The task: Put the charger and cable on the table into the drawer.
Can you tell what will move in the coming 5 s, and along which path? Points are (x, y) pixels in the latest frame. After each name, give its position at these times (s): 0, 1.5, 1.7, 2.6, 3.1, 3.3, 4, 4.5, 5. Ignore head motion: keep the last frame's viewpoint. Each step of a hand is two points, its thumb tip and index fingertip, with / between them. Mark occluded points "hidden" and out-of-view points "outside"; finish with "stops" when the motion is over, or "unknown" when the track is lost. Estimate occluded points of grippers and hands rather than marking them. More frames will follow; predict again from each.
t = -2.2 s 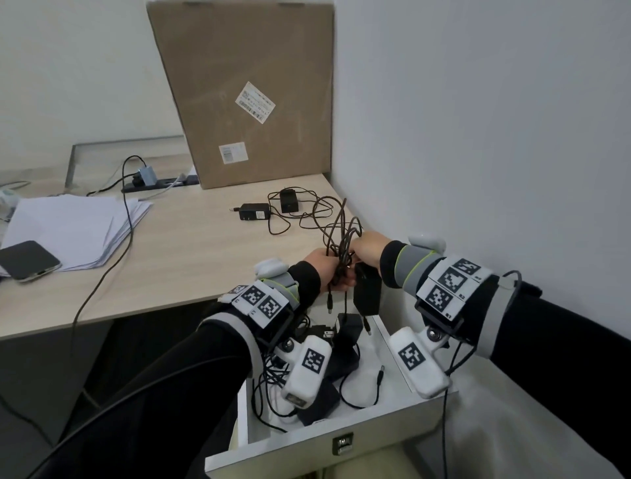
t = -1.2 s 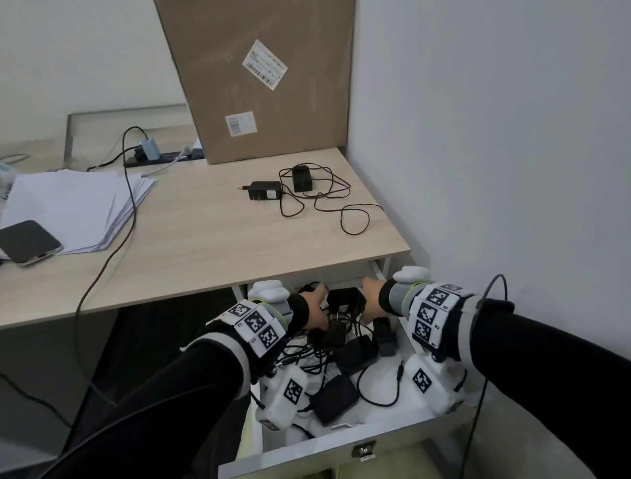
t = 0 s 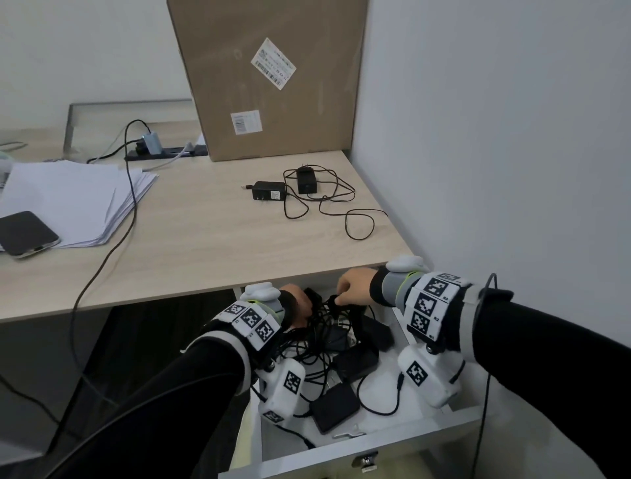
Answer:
black charger with white label and cable: (268, 191) (277, 190) (277, 194) (249, 181) (272, 189) (271, 179) (293, 180) (268, 158) (254, 177)
black charger with cable: (307, 180) (303, 173) (303, 173) (321, 185) (292, 159) (297, 155) (309, 166) (285, 145) (267, 165)
left hand: (307, 313)/(307, 310) (268, 198)/(269, 188) (267, 201)/(268, 191) (253, 166)/(251, 175) (266, 166)/(288, 180) (254, 138)/(293, 171) (290, 137)/(302, 182) (277, 131)/(278, 151) (262, 146)/(284, 165)
right hand: (333, 300)/(344, 298) (302, 179)/(315, 175) (291, 175)/(313, 169) (319, 194)/(334, 186) (301, 188)/(294, 154) (307, 185)/(302, 151) (293, 198)/(300, 167) (280, 194)/(293, 151) (297, 169)/(298, 185)

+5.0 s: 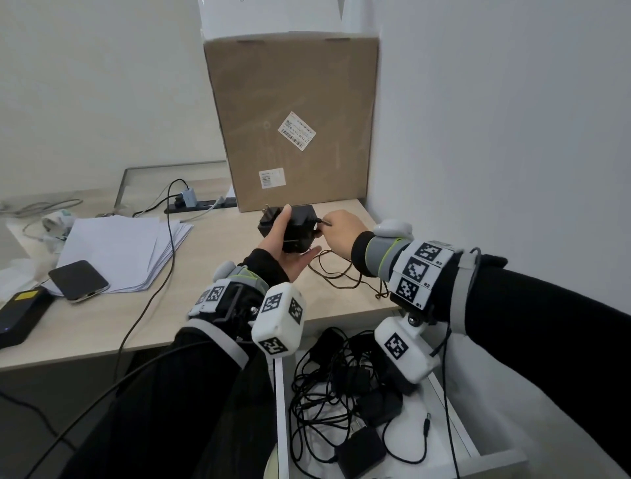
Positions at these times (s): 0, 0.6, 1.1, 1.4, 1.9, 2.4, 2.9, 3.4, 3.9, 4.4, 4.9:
black charger with white label and cable: (286, 232) (267, 218) (208, 207) (250, 209) (304, 199) (325, 229) (352, 246) (310, 202) (255, 181) (287, 209) (344, 289)
black charger with cable: (298, 222) (272, 213) (214, 204) (254, 206) (307, 194) (329, 224) (357, 243) (314, 198) (259, 177) (291, 206) (349, 287)
left hand: (293, 206)/(311, 220) (305, 215)/(319, 217) (237, 231)/(234, 228) (282, 214)/(276, 221) (330, 227)/(322, 216) (318, 228)/(326, 234) (347, 242)/(335, 238) (296, 205)/(299, 213) (239, 190)/(243, 194) (270, 213)/(272, 229) (321, 279)/(328, 286)
right hand: (322, 224)/(322, 236) (308, 249)/(300, 226) (380, 252)/(382, 261) (349, 197)/(351, 212) (292, 189)/(288, 202) (335, 208)/(338, 217) (324, 206)/(324, 220) (333, 271)/(345, 252) (364, 275)/(378, 296) (344, 152)/(336, 173) (377, 255)/(373, 274)

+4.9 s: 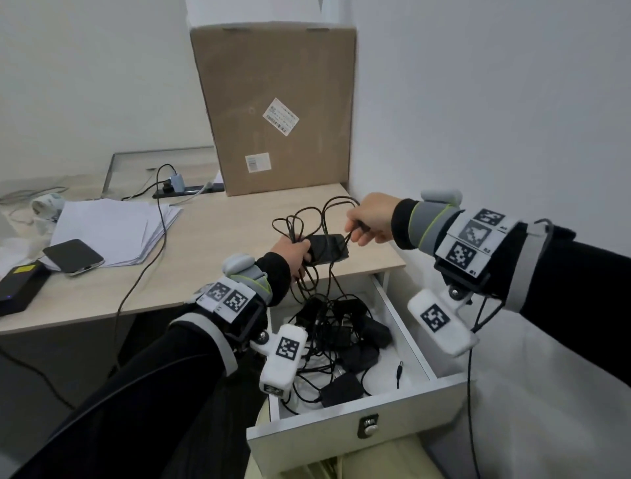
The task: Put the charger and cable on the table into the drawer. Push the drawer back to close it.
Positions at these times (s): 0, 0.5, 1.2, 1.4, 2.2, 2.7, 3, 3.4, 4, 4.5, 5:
black charger with white label and cable: (325, 249) (359, 303) (349, 336) (351, 341) hidden hidden hidden hidden hidden hidden hidden
black charger with cable: (329, 247) (364, 304) (357, 336) (358, 341) hidden hidden hidden hidden hidden hidden hidden
left hand: (305, 241)/(311, 245) (355, 291)/(357, 296) (341, 320)/(333, 308) (338, 327)/(328, 299) (350, 343)/(341, 324) (338, 315)/(324, 312) (332, 344)/(329, 344) (351, 337)/(353, 336) (356, 343)/(348, 344) (345, 315)/(335, 321) (340, 319)/(340, 323)
right hand: (352, 215)/(348, 229) (368, 273)/(373, 290) (368, 316)/(388, 313) (368, 319)/(385, 317) (348, 313)/(359, 303) (353, 294)/(371, 299) (370, 349)/(389, 341) (411, 350)/(428, 344) (379, 342)/(368, 342) (377, 315)/(389, 326) (370, 399)/(382, 376)

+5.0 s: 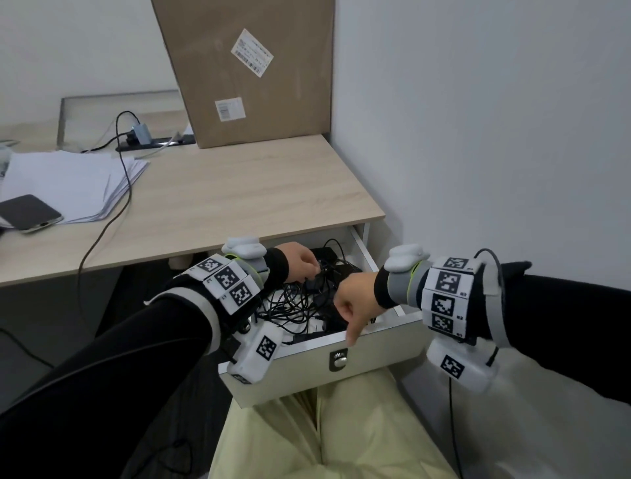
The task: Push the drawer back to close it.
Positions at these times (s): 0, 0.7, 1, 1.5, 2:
white drawer with lock: (323, 321) (306, 277) (300, 257) (299, 251) (298, 250)
left hand: (314, 268)/(316, 273) (278, 253)/(286, 262) (285, 273)/(284, 263) (272, 270)/(270, 249) (272, 267)/(272, 247)
right hand: (342, 342)/(354, 319) (331, 266)/(336, 275) (311, 265)/(313, 255) (296, 254)/(311, 253) (310, 240)/(303, 260)

